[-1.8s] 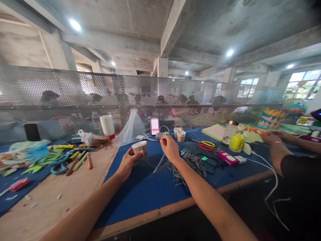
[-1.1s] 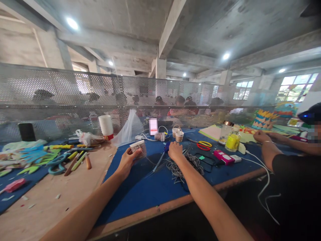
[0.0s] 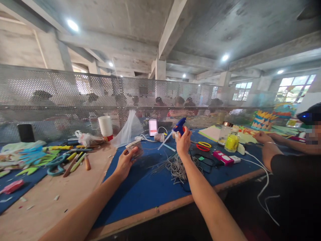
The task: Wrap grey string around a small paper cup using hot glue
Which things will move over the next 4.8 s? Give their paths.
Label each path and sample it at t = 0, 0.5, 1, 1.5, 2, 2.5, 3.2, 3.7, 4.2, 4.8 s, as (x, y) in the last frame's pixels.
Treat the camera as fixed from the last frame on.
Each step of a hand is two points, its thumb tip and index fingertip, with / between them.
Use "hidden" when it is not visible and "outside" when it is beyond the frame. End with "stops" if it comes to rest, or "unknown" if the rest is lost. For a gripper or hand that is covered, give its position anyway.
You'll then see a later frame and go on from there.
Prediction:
blue hot glue gun: (180, 127) (178, 128) (162, 134) (162, 138) (161, 138) (154, 143) (150, 146) stops
right hand: (180, 133)/(184, 127) (175, 131)/(177, 128) (158, 139)/(156, 139) (152, 143)/(152, 146) (151, 145)/(152, 150) (147, 151)/(149, 154) (146, 153)/(150, 153) (146, 153)/(151, 154) stops

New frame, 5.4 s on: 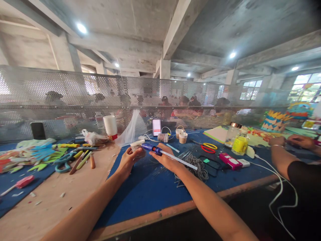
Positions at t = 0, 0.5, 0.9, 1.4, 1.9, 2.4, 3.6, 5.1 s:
blue hot glue gun: (153, 149) (153, 148) (154, 148) (154, 147) (155, 147) (155, 147) (156, 146) (174, 136)
right hand: (151, 152)/(156, 155) (151, 152)/(156, 155) (151, 151)/(156, 154) (152, 151)/(155, 152) (152, 151)/(156, 153) (153, 150)/(156, 152) (153, 149)/(156, 151) (171, 139)/(172, 139)

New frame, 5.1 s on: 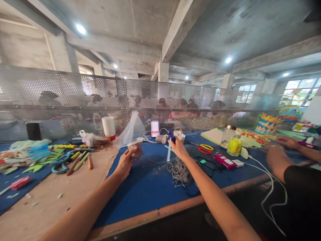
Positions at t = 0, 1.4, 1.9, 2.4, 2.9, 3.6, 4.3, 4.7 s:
small paper cup wrapped in string: (135, 149) (139, 150) (139, 149) (141, 150) (142, 151) stops
blue hot glue gun: (172, 137) (169, 148) (172, 151) stops
strand of grey string: hidden (149, 162) (145, 152) (148, 151) (149, 148) stops
left hand: (138, 147)/(139, 147) (142, 149)/(142, 148) (142, 151)/(140, 147) (144, 151)/(143, 148) (144, 151)/(144, 147) stops
right hand: (169, 141)/(170, 140) (169, 150)/(170, 147) (142, 153)/(146, 152) (147, 151)/(149, 151) (150, 147)/(152, 149) stops

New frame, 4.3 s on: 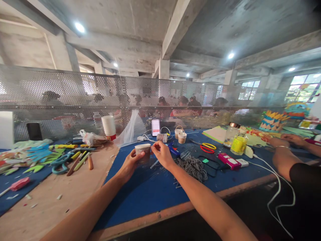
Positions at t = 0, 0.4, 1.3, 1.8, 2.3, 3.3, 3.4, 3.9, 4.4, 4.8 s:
right hand: (151, 146)/(153, 149) (151, 147)/(153, 149) (151, 146)/(152, 149) (151, 146)/(152, 149) (151, 147)/(152, 149) (150, 147)/(152, 148) (150, 145)/(152, 147) (144, 154)/(150, 146) (142, 157)/(148, 146) (143, 157)/(148, 146)

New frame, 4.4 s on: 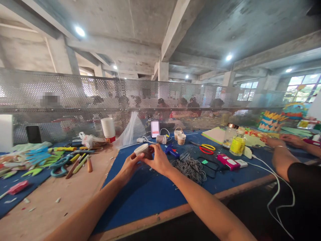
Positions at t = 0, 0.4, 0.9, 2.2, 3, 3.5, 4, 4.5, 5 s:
blue hot glue gun: (172, 151) (172, 151) (172, 151) (172, 151) (170, 148) (176, 138) (174, 134) (161, 147) (160, 149)
strand of grey string: (149, 147) (149, 148) (149, 148) (143, 155) (152, 163) (152, 162) hidden hidden hidden
right hand: (141, 159)/(148, 148) (142, 159)/(148, 148) (144, 157)/(148, 148) (143, 158)/(144, 156) (171, 154)/(174, 149) (177, 144)/(179, 140) (170, 137)/(170, 141) (155, 155)/(161, 160) (155, 156)/(160, 159)

